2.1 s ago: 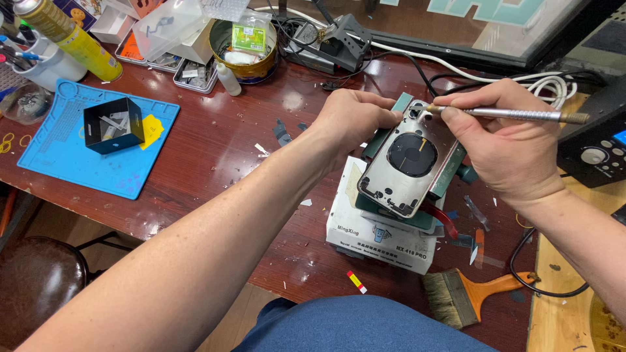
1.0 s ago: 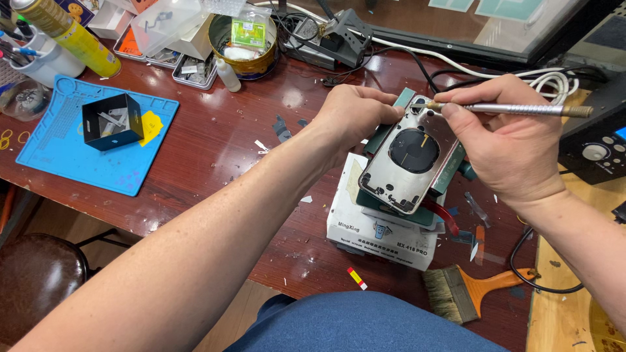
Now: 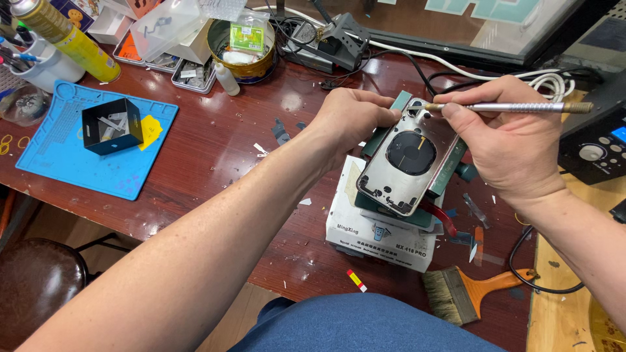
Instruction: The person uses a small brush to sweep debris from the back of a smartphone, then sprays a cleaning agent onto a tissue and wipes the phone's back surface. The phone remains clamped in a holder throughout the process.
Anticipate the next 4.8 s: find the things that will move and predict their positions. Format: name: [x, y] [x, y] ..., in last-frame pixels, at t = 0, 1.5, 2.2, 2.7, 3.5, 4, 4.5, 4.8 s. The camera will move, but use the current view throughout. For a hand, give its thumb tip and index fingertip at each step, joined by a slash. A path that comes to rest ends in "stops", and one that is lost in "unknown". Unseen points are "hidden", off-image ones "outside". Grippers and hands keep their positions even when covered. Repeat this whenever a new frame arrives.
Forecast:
silver metal craft knife: [505, 108] [507, 104] [506, 105] [504, 106] [508, 91] [499, 115] [503, 107] [510, 100]

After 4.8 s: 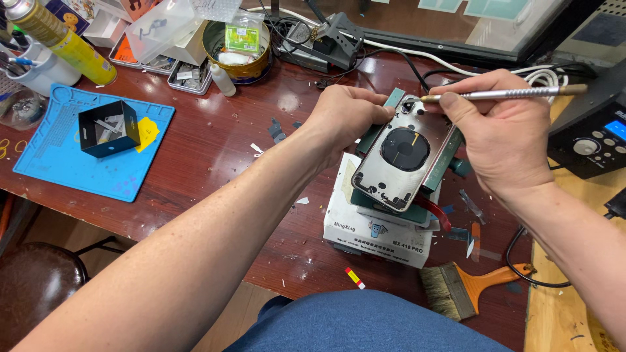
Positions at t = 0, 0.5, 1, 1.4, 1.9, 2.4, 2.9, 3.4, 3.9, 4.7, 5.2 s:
silver metal craft knife: [501, 94] [502, 92] [494, 99] [535, 74] outside [572, 200] [418, 158] [390, 163] [387, 155] [383, 154] [382, 148]
left hand: [392, 113]/[387, 101] [391, 113]/[386, 103] [392, 113]/[391, 104] [349, 54]/[353, 84] [419, 95]/[401, 66] [408, 106]/[411, 82] [394, 111]/[400, 87] [396, 125]/[411, 103] [395, 123]/[410, 100] [395, 123]/[407, 97] [397, 125]/[406, 96]
right hand: [443, 93]/[448, 87] [447, 96]/[451, 88] [436, 102]/[440, 96] [474, 74]/[481, 65] [563, 113]/[571, 110] [553, 165]/[533, 155] [397, 138]/[410, 127] [376, 150]/[393, 135] [378, 135]/[386, 124] [376, 131]/[384, 124] [374, 125]/[384, 118]

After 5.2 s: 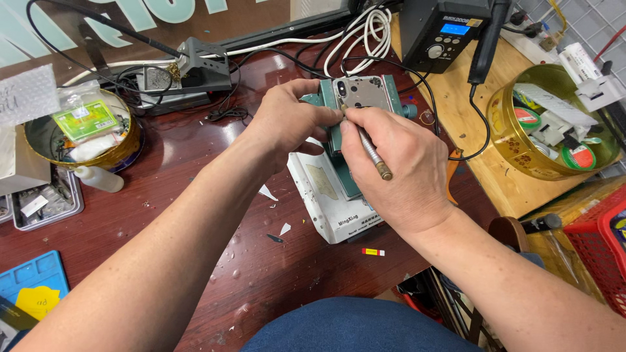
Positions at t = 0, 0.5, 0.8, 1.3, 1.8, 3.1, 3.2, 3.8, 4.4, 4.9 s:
silver metal craft knife: [365, 141] [310, 133] [296, 132] [261, 90] hidden [387, 124] [390, 123] [479, 79] [477, 72] [292, 135]
orange-handled paintbrush: [451, 186] [451, 186] [451, 186] [451, 186] [451, 186] [451, 186] [451, 186] [451, 186] [451, 186] [449, 200]
left hand: [338, 115]/[320, 87] [333, 118]/[325, 90] [331, 116]/[328, 95] [330, 114]/[330, 113] [339, 121]/[320, 89] [318, 93]/[318, 82] [320, 93]/[318, 82] [292, 62]/[290, 71] [329, 26]/[362, 76] [299, 92]/[310, 109]
right hand: [346, 124]/[348, 113] [326, 124]/[331, 114] [325, 120]/[325, 108] [307, 102]/[307, 97] outside [365, 121]/[361, 107] [364, 118]/[361, 105] [463, 63]/[452, 68] [446, 64]/[440, 44] [442, 175]/[473, 195]

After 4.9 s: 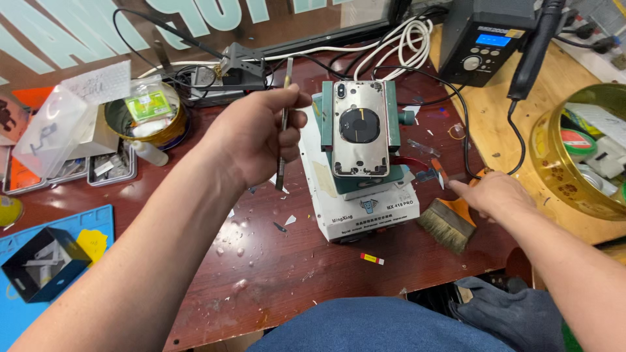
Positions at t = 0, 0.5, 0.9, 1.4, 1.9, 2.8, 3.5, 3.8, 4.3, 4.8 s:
silver metal craft knife: [285, 124] [274, 194] [282, 196] [286, 190] [280, 171] [292, 137] [287, 140] [333, 130] [363, 107] [330, 125]
orange-handled paintbrush: [457, 213] [457, 220] [482, 147] [372, 121] [400, 27] [395, 11] [458, 94] [482, 222] [444, 215] [444, 215]
left hand: [293, 88]/[302, 103] [297, 168]/[301, 174] [303, 172]/[305, 180] [306, 169]/[309, 176] [315, 158]/[304, 158] [330, 136]/[313, 122] [287, 96]/[305, 105] [335, 86]/[346, 71] [343, 84]/[349, 73] [315, 80]/[321, 98]
right hand: [452, 186]/[483, 211] [452, 198]/[456, 205] [481, 119]/[472, 114] [398, 94]/[399, 84] [384, 2]/outside outside [446, 73]/[450, 78] [460, 213]/[458, 204] [366, 127]/[361, 95] [337, 130]/[328, 132]

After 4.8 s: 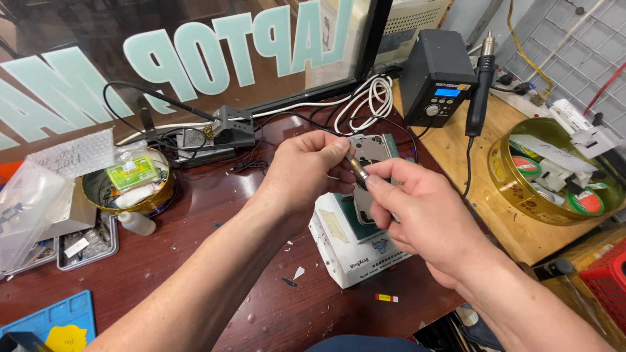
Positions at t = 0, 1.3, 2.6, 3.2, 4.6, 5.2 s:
silver metal craft knife: [364, 178] [408, 151] [399, 146] [396, 145] stops
left hand: [344, 139]/[351, 154] [370, 136]/[369, 131] [369, 136]/[366, 131] [368, 137]/[367, 132] stops
right hand: [374, 183]/[360, 185] [396, 152]/[384, 141] [394, 151]/[382, 139] [390, 152]/[378, 142] [395, 158]/[385, 148] [397, 155]/[382, 148]

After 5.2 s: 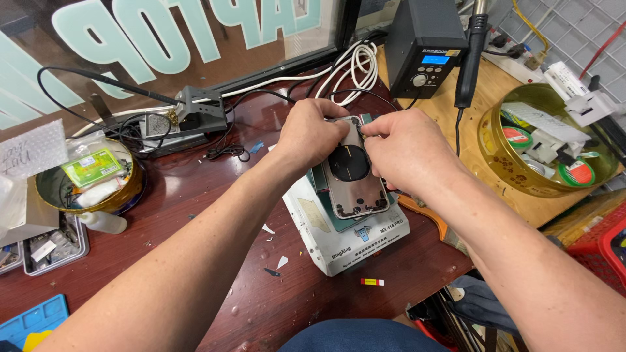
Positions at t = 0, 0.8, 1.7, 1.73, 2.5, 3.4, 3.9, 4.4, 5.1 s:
silver metal craft knife: [370, 136] [366, 136] [394, 110] [395, 110] [388, 135] [373, 129] [368, 127] [412, 157] [412, 141]
left hand: [343, 127]/[344, 118] [342, 126]/[342, 118] [358, 142]/[342, 121] [361, 141]/[344, 121] [342, 122]/[342, 112] [347, 124]/[348, 119] [348, 121]/[350, 118] [340, 90]/[333, 98] [321, 64]/[310, 78]
right hand: [374, 144]/[359, 136] [369, 143]/[355, 135] [385, 111]/[382, 92] [386, 112]/[384, 96] [382, 137]/[374, 126] [369, 137]/[360, 126] [369, 135]/[362, 126] [394, 127]/[388, 113] [396, 122]/[392, 107]

